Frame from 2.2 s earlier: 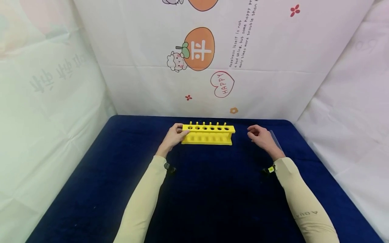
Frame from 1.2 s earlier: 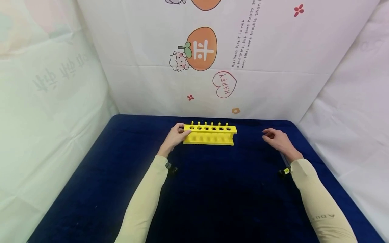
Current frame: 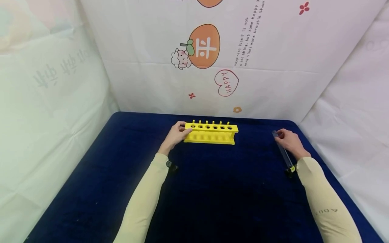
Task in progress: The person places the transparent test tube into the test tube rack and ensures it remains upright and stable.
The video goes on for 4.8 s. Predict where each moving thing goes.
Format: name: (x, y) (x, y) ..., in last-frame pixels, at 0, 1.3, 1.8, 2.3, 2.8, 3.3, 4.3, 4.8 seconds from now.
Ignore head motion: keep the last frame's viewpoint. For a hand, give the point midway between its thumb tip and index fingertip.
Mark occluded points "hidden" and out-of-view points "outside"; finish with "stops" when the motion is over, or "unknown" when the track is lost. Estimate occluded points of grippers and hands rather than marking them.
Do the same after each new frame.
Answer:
transparent test tube: (283, 149) (282, 149) (281, 149) (280, 146) (281, 141) (277, 136) (270, 128) (264, 124)
right hand: (280, 135) (283, 142) (282, 143) (281, 142) (281, 135) (280, 129) (275, 121) (268, 118)

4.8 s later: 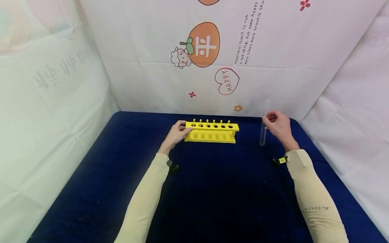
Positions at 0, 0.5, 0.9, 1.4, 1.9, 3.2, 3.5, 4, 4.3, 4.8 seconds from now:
transparent test tube: (265, 122) (261, 117) (257, 113) (252, 109) (247, 107) (235, 112) (234, 114) (233, 117) stops

